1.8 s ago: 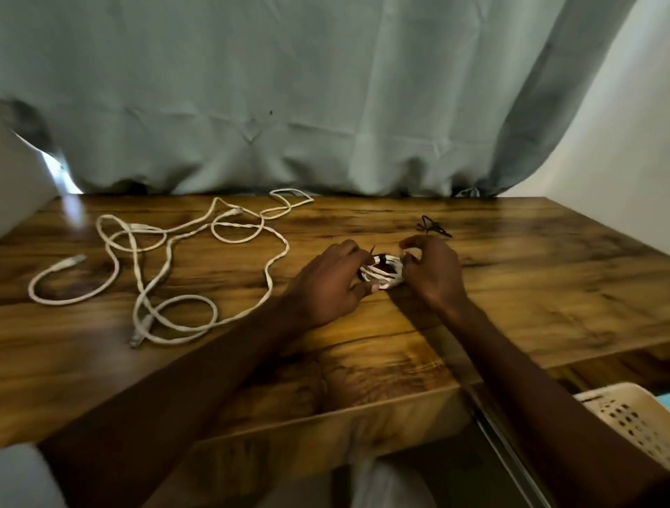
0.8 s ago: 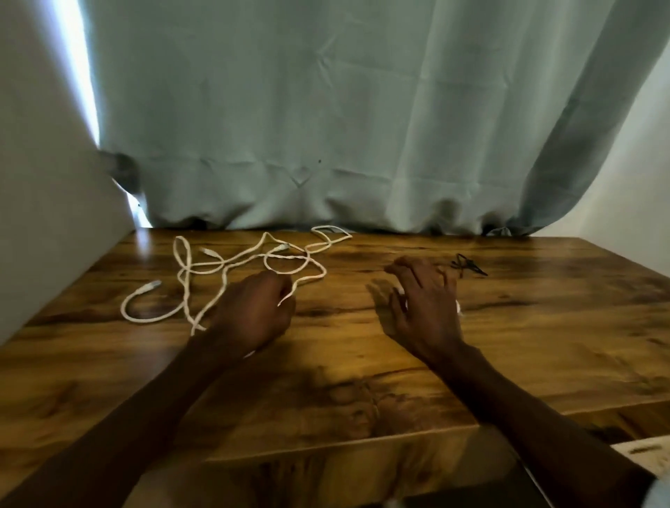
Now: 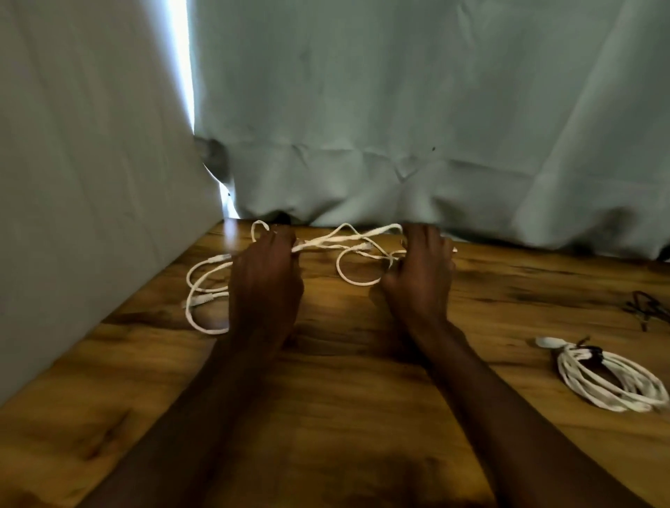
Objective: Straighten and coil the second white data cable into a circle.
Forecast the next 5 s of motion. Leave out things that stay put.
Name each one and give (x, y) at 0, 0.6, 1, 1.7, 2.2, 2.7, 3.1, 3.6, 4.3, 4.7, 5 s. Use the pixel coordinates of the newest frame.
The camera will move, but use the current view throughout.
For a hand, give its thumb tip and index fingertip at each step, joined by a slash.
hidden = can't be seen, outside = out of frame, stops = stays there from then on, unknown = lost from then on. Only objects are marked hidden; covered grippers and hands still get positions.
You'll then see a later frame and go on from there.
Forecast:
white twisted data cable: (304, 248) (317, 272) (315, 247) (308, 279) (333, 240) (330, 239) (298, 290) (309, 269) (306, 285) (305, 292) (311, 294)
left hand: (286, 253)/(288, 247) (298, 272)/(302, 262) (278, 254)/(278, 251) (268, 267)/(268, 249) (350, 268)/(352, 272) (291, 217)/(303, 233) (283, 216)/(303, 231) (258, 205)/(288, 207) (305, 227)/(315, 208) (298, 230)/(295, 249) (306, 230)/(322, 253)
right hand: (395, 265)/(394, 233) (327, 274)/(315, 265) (448, 235)/(440, 209) (340, 244)/(320, 257) (383, 222)/(361, 226) (370, 265)/(370, 271) (308, 327)/(311, 308) (337, 280)/(334, 279) (322, 296)/(320, 300) (345, 291)/(333, 292) (337, 292)/(324, 305)

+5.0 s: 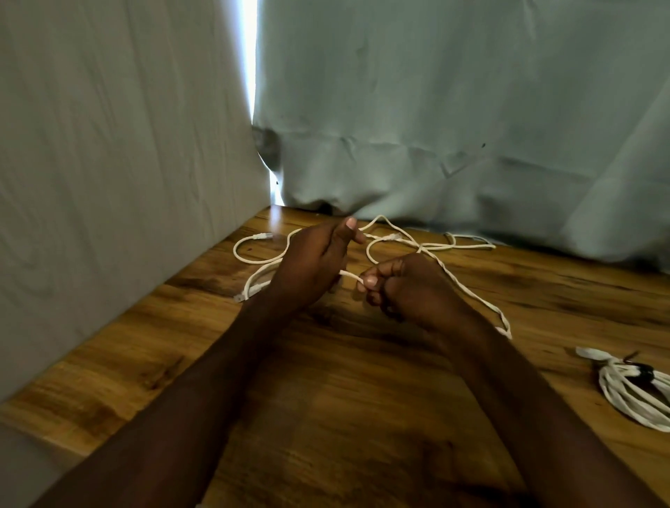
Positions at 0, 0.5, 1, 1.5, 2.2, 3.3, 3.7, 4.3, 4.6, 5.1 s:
white twisted data cable: (348, 274) (358, 263) (363, 265) (333, 231) (329, 248) (347, 251) (386, 262) (342, 224) (334, 227) (329, 249)
left hand: (348, 216)/(361, 239) (366, 222)/(354, 275) (364, 230)/(364, 254) (314, 216)/(309, 221) (297, 209)/(299, 213) (341, 227)/(332, 237) (384, 245)/(372, 280) (319, 196)/(325, 203) (320, 199)/(329, 206) (324, 217)/(333, 227)
right hand: (371, 278)/(359, 288) (378, 241)/(370, 264) (393, 237)/(389, 253) (372, 248)/(375, 238) (361, 284)/(352, 296) (415, 263)/(400, 235) (451, 231)/(457, 217) (450, 218)/(464, 204) (475, 213)/(469, 172) (397, 254)/(384, 235)

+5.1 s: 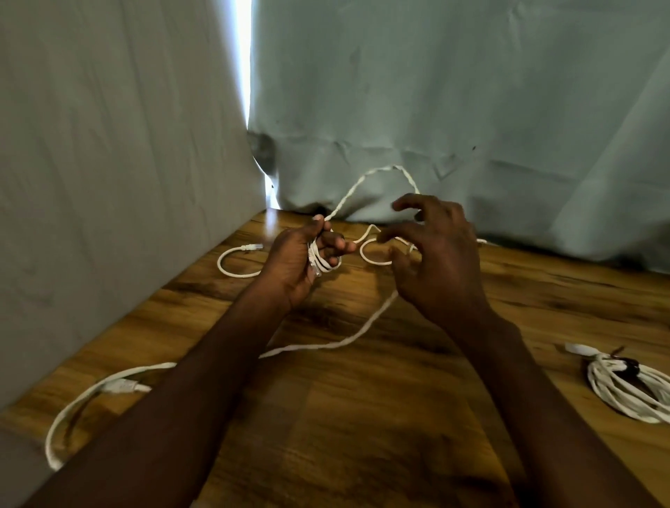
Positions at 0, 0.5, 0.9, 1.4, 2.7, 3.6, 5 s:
white twisted data cable: (327, 251) (326, 252) (328, 270) (355, 266) (351, 262) (372, 271) (319, 242)
left hand: (321, 221)/(331, 229) (320, 223)/(330, 234) (321, 244)/(326, 257) (353, 252)/(354, 275) (341, 241)/(344, 247) (373, 265)/(375, 285) (306, 199)/(337, 204)
right hand: (393, 256)/(380, 237) (300, 327)/(297, 298) (366, 258)/(362, 262) (494, 256)/(500, 251) (405, 243)/(397, 234) (456, 195)/(452, 177) (315, 293)/(320, 320)

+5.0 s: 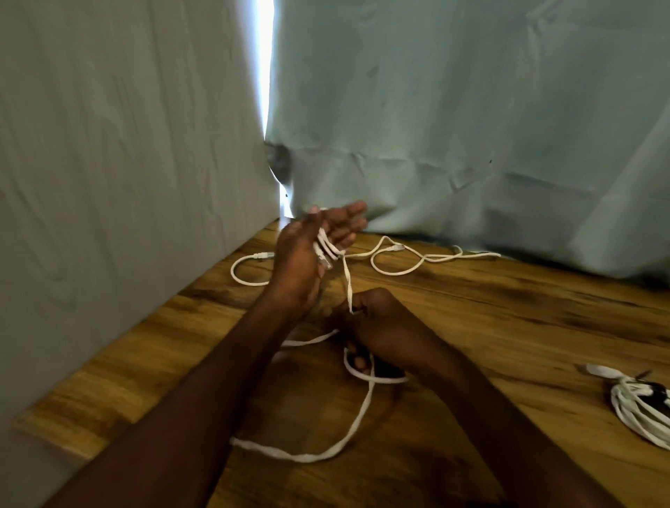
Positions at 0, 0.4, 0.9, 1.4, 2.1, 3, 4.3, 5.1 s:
white twisted data cable: (333, 253) (349, 282) (359, 251) (324, 251) (366, 273) (362, 290) (373, 274) (360, 296)
left hand: (321, 210)/(352, 216) (357, 244)/(349, 264) (344, 215)/(349, 239) (314, 208)/(335, 218) (364, 247)/(364, 279) (373, 249)/(371, 291) (371, 242)/(380, 254) (362, 247)/(356, 275)
right hand: (328, 305)/(333, 331) (381, 277)/(377, 264) (384, 280)/(383, 266) (329, 337)/(328, 327) (451, 258)/(441, 253) (409, 288)/(397, 246) (404, 266)/(401, 260) (349, 310)/(345, 304)

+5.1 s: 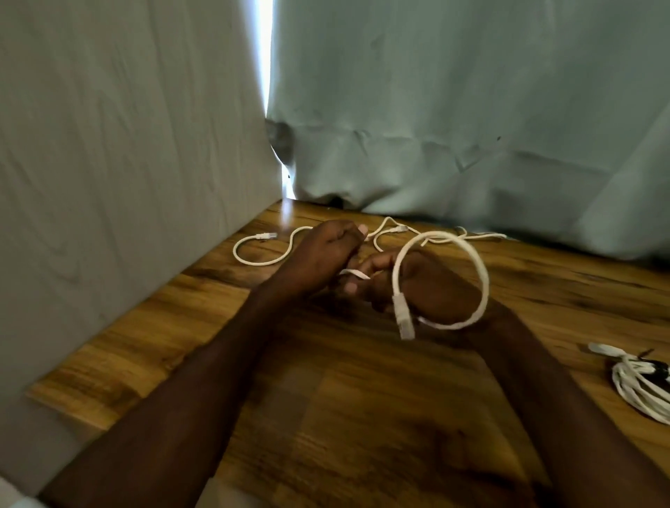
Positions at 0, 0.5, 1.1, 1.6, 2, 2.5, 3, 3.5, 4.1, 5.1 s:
white twisted data cable: (361, 274) (360, 249) (363, 240) (336, 219) (368, 262) (375, 262) (370, 271) (382, 259) (380, 255) (380, 267)
left hand: (364, 225)/(358, 254) (359, 207)/(358, 245) (357, 197)/(359, 227) (313, 183)/(341, 200) (386, 230)/(377, 269) (372, 206)/(371, 258) (377, 220)/(382, 266) (371, 228)/(367, 247) (370, 222)/(360, 232) (373, 220)/(381, 250)
right hand: (351, 287)/(346, 281) (438, 216)/(425, 194) (407, 216)/(398, 226) (322, 300)/(327, 312) (360, 236)/(359, 293) (400, 231)/(396, 243) (390, 238)/(372, 246) (401, 224)/(365, 242) (400, 226)/(384, 226) (400, 239)/(381, 231)

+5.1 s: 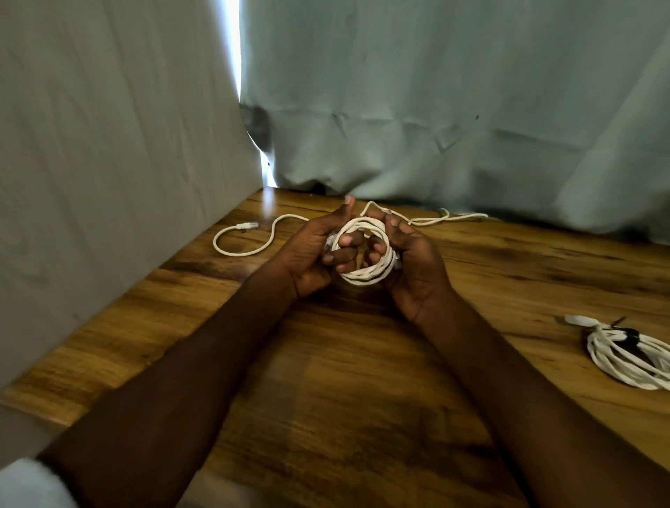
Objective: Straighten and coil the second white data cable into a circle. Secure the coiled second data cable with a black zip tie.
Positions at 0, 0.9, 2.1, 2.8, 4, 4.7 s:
white twisted data cable: (363, 251) (347, 243) (385, 242) (402, 240) (541, 271) (540, 285)
left hand: (354, 204)/(362, 234) (339, 201)/(330, 225) (393, 212)/(388, 220) (398, 214)/(408, 220) (542, 232)/(532, 239) (548, 244)/(539, 250)
right hand: (382, 223)/(363, 216) (335, 280)/(357, 204) (378, 269)/(386, 210) (423, 213)/(413, 220) (648, 211)/(645, 187) outside

